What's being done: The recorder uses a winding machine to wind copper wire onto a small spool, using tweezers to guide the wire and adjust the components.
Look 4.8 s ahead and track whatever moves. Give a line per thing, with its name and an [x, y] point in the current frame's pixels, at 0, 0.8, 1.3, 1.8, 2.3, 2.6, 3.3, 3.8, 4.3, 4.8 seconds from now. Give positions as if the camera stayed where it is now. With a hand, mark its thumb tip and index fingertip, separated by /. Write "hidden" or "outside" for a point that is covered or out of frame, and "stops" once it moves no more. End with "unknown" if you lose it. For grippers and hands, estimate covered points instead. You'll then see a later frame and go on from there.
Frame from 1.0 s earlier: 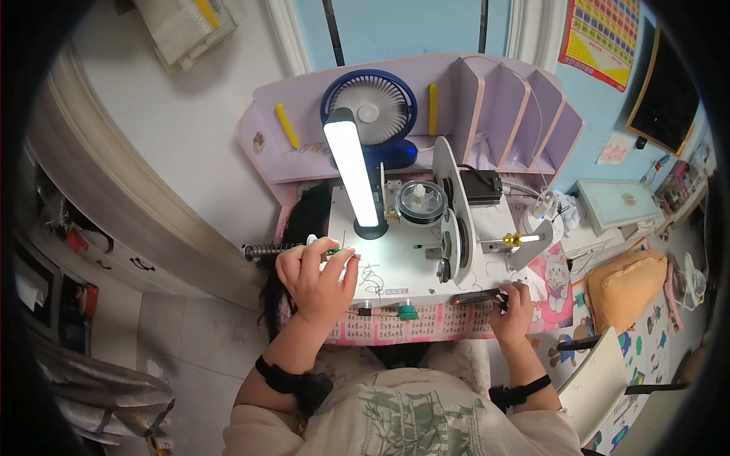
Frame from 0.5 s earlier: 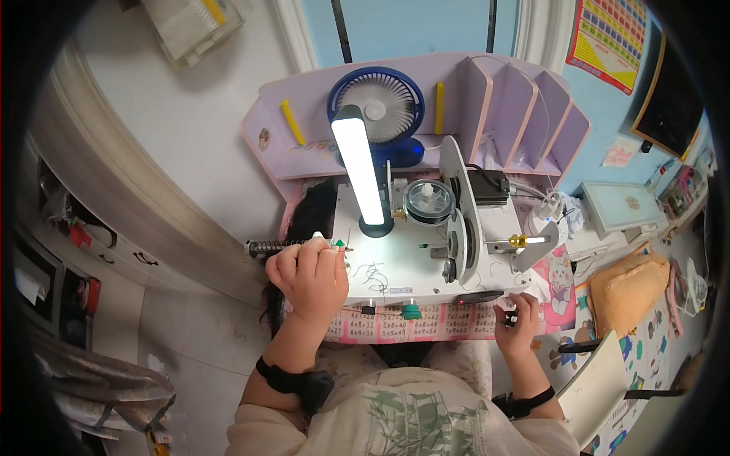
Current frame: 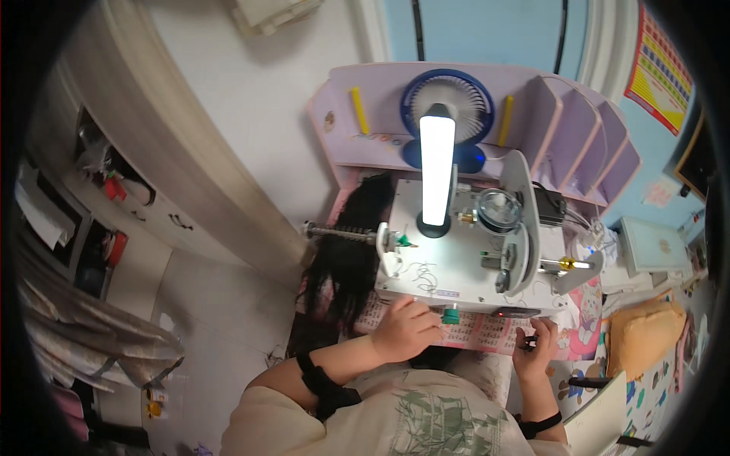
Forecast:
small black thread snips: [529, 341] [520, 340] [517, 343] [487, 356] [488, 360] [487, 359] [490, 363] [456, 339] [456, 336] [449, 343]
left hand: [437, 335]/[444, 328] [351, 245]/[344, 240] [397, 330]/[400, 328] [355, 268]/[331, 267] [353, 263]/[350, 261] [355, 259]/[352, 259] [387, 337]/[384, 335] [413, 343]/[414, 339] [407, 341]/[409, 335] [406, 341]/[411, 329]
right hand: [522, 333]/[533, 321] [513, 330]/[524, 319] [512, 329]/[522, 319] [468, 345]/[480, 333] [470, 347]/[481, 335] [472, 345]/[483, 336] [473, 349]/[483, 337] [425, 345]/[426, 336] [426, 343]/[428, 335] [421, 347]/[424, 338]

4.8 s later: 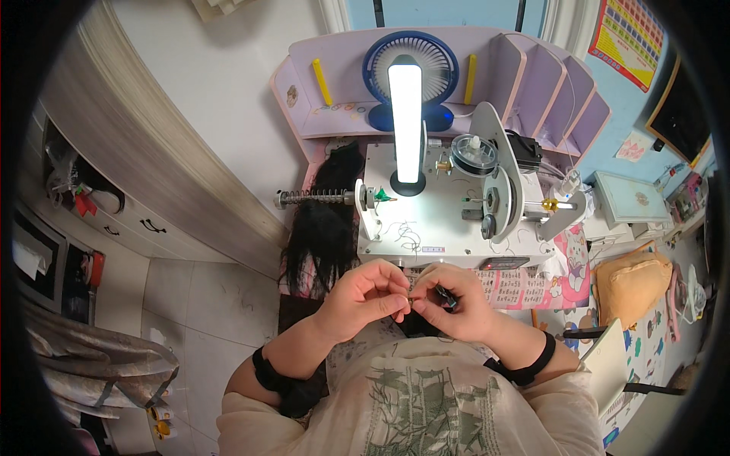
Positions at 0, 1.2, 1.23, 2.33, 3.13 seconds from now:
small black thread snips: [445, 298] [573, 273] [574, 274] [510, 249] [488, 231]
thin strand of black hair: [409, 300] hidden hidden [455, 251] [454, 247]
left hand: [400, 302]/[403, 287] [312, 174]/[313, 162] [311, 179]/[313, 166] [429, 249]/[436, 235] [449, 253]/[466, 258]
right hand: [416, 306]/[418, 296] [552, 269]/[558, 267] [552, 269]/[558, 267] [475, 262]/[481, 248] [458, 237]/[469, 220]

